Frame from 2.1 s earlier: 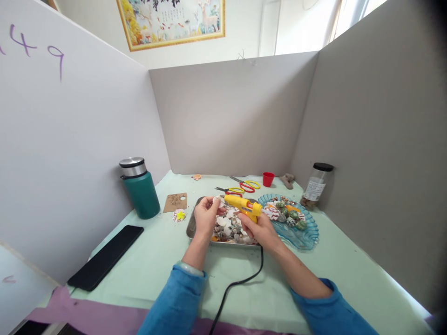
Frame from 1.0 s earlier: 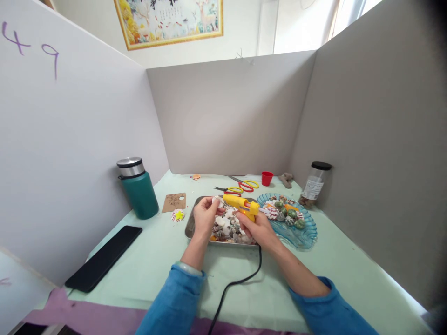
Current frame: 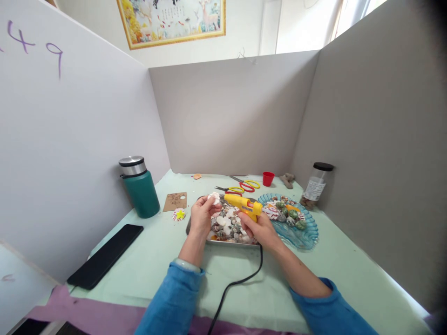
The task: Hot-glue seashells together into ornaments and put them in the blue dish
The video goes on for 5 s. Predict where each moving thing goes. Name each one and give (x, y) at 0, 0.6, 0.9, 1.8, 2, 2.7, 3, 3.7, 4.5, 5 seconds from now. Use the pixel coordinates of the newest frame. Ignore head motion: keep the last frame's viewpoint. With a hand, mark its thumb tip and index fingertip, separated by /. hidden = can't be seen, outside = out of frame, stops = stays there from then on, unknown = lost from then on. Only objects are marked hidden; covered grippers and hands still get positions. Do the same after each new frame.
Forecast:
white seashell ornament: (214, 198) (215, 199) (214, 198) (215, 199) (214, 198) (214, 198) (215, 199) (216, 199) (216, 199) (231, 207)
left hand: (217, 198)/(212, 199) (218, 198)/(214, 199) (217, 198)/(214, 199) (217, 198)/(213, 198) (216, 197)/(212, 198) (217, 198)/(214, 198) (217, 198)/(213, 198) (218, 199)/(214, 199) (219, 199)/(215, 199) (235, 205)/(229, 208)
right hand: (238, 213)/(245, 227) (238, 213)/(245, 227) (237, 213)/(244, 227) (238, 213)/(246, 229) (240, 213)/(246, 228) (239, 213)/(246, 228) (238, 213)/(246, 229) (239, 213)/(246, 228) (239, 213)/(243, 224) (241, 210)/(244, 209)

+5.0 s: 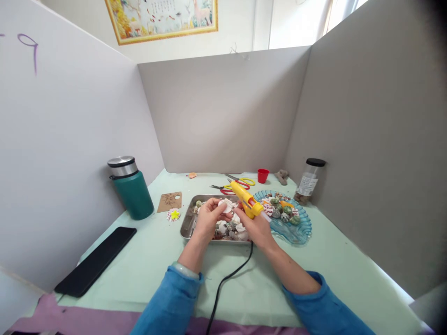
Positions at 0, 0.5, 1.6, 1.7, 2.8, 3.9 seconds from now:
yellow hot glue gun: (247, 199) (249, 197) (251, 197) (252, 197) (254, 200) (239, 206)
white seashell ornament: (226, 206) (228, 207) (230, 206) (230, 205) (229, 205) (212, 200)
left hand: (229, 203)/(223, 206) (233, 205)/(230, 206) (233, 205)/(230, 208) (232, 205)/(231, 207) (232, 206)/(229, 208) (216, 198)/(214, 200)

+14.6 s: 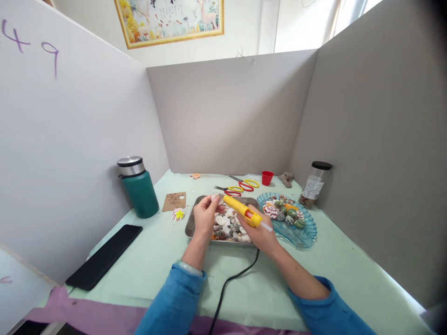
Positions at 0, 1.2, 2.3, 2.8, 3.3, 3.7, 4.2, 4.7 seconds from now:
yellow hot glue gun: (243, 210) (242, 210) (242, 210) (241, 210) (241, 210) (241, 209) (241, 210) (255, 200)
white seashell ornament: (216, 198) (215, 199) (216, 199) (214, 199) (214, 199) (214, 199) (214, 199) (227, 204)
left hand: (220, 196)/(220, 198) (220, 196)/(220, 199) (219, 197)/(219, 199) (216, 196)/(216, 199) (216, 196)/(215, 200) (216, 197)/(215, 200) (216, 196)/(215, 200) (230, 202)/(228, 204)
right hand: (239, 216)/(245, 220) (239, 217)/(243, 220) (240, 217)/(247, 221) (239, 217)/(245, 221) (239, 217)/(245, 221) (240, 216)/(246, 221) (239, 216)/(244, 221) (244, 207)/(246, 208)

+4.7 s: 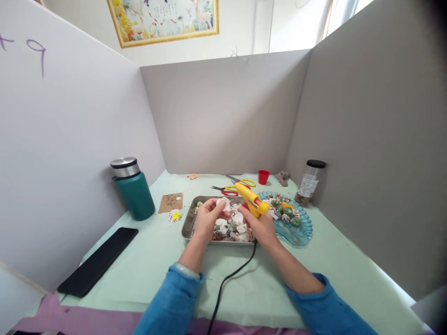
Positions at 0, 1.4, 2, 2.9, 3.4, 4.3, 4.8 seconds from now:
yellow hot glue gun: (251, 199) (254, 199) (237, 208) (232, 222) stops
white seashell ornament: (223, 204) (233, 209) (211, 199) (233, 207) (234, 209) (237, 208) (237, 207)
left hand: (226, 202)/(224, 204) (230, 204)/(230, 207) (208, 194)/(208, 195) (230, 206)/(230, 199) (235, 208)/(233, 208) (225, 200)/(223, 196) unknown
right hand: (241, 207)/(242, 208) (242, 207)/(243, 205) (234, 215)/(236, 211) (237, 205)/(237, 208) (239, 207)/(236, 209) (242, 205)/(240, 208) (242, 205)/(240, 209)

